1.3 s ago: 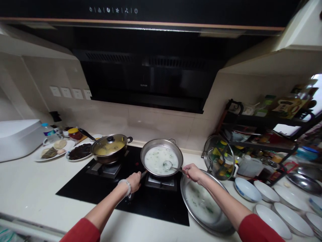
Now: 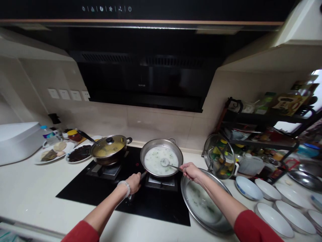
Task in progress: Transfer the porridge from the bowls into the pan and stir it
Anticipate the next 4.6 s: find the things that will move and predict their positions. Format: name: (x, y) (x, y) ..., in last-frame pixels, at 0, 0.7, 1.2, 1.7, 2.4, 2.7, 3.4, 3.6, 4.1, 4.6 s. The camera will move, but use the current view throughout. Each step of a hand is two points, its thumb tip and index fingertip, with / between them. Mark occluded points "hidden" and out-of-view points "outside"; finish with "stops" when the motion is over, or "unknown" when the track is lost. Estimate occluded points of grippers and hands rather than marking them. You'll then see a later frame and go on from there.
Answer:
long-handled steel ladle: (173, 166) (175, 167) (177, 165) (204, 177) (219, 195) (207, 177) (182, 168) (175, 166) (177, 166) (196, 175)
right hand: (182, 171)/(180, 169) (185, 172)/(184, 170) (191, 171)/(188, 169) (223, 187)/(216, 183) (245, 229)/(229, 213) (222, 194)/(218, 187) unknown

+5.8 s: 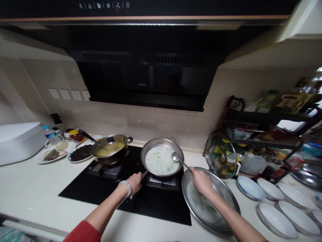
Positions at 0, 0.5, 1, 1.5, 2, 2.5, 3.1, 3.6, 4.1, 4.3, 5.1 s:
long-handled steel ladle: (183, 163) (177, 168) (181, 168) (205, 184) (215, 190) (180, 166) (176, 166) (178, 167) (191, 173) (203, 182) (204, 174)
right hand: (196, 176)/(189, 168) (190, 173)/(185, 172) (196, 175)/(191, 172) (223, 197)/(217, 191) (241, 224)/(225, 206) (192, 175)/(187, 171) (186, 172)/(182, 171) (190, 175)/(186, 172) (208, 183)/(203, 179) (220, 193)/(214, 189) (222, 195)/(213, 185)

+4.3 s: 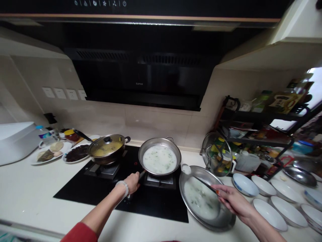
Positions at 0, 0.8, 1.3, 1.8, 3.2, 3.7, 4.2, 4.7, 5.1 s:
long-handled steel ladle: (200, 179) (201, 172) (175, 165) (173, 167) (211, 186) (214, 184) (176, 164) (169, 167) (172, 166)
right hand: (216, 190)/(210, 186) (217, 192)/(209, 182) (187, 174)/(181, 172) (184, 172)/(181, 172) (228, 197)/(221, 193) (235, 210)/(224, 197) (188, 173)/(183, 168) (179, 173)/(175, 172) (182, 172)/(179, 171)

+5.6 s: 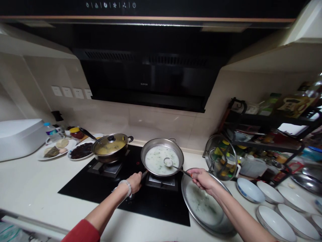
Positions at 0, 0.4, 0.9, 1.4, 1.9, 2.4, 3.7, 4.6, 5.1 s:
long-handled steel ladle: (178, 168) (205, 182) (216, 194) (189, 170) (176, 171) (176, 170) (221, 204) (175, 165) (174, 169)
right hand: (191, 176)/(187, 173) (221, 194)/(216, 189) (240, 230)/(225, 210) (202, 181)/(196, 175) (188, 175)/(184, 176) (189, 175)/(185, 173) (240, 222)/(229, 213) (185, 175)/(181, 170) (185, 175)/(181, 174)

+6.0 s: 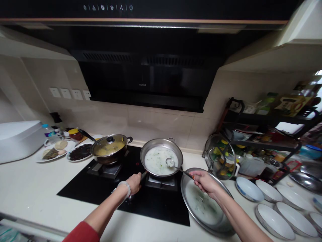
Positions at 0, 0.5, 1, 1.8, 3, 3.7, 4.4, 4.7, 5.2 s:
long-handled steel ladle: (180, 169) (214, 197) (215, 188) (170, 168) (171, 169) (174, 168) (184, 172) (208, 191) (222, 210)
left hand: (139, 187)/(141, 180) (139, 187)/(141, 180) (139, 187)/(141, 180) (139, 187)/(141, 179) (139, 187)/(141, 180) (139, 187)/(141, 180) (139, 187)/(141, 180) (140, 186)/(141, 180) (158, 191)/(160, 183)
right hand: (194, 178)/(189, 174) (230, 210)/(223, 205) (233, 210)/(224, 200) (180, 175)/(175, 174) (182, 174)/(177, 174) (186, 174)/(182, 173) (198, 180)/(194, 177) (224, 204)/(217, 198) outside/(233, 229)

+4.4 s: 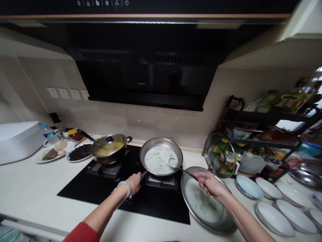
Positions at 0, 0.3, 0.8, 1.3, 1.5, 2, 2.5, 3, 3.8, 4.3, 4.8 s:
long-handled steel ladle: (184, 171) (208, 190) (222, 208) (192, 172) (174, 159) (148, 156) (154, 159) (159, 159) (168, 161) (191, 185) hidden
left hand: (139, 186)/(141, 179) (140, 186)/(141, 179) (158, 191)/(160, 183) (207, 186)/(205, 194) (177, 168)/(180, 175) (142, 162)/(142, 165) (152, 161)/(151, 160) (152, 160)/(151, 159) (160, 163)/(160, 161) (182, 186)/(182, 186) unknown
right hand: (198, 179)/(194, 176) (224, 202)/(217, 197) (244, 241)/(233, 227) (199, 190)/(196, 182) (187, 190)/(188, 175) (230, 219)/(227, 211) (234, 227)/(228, 220) (230, 226)/(225, 219) (230, 227)/(223, 219) (232, 231)/(225, 224) (232, 224)/(233, 217)

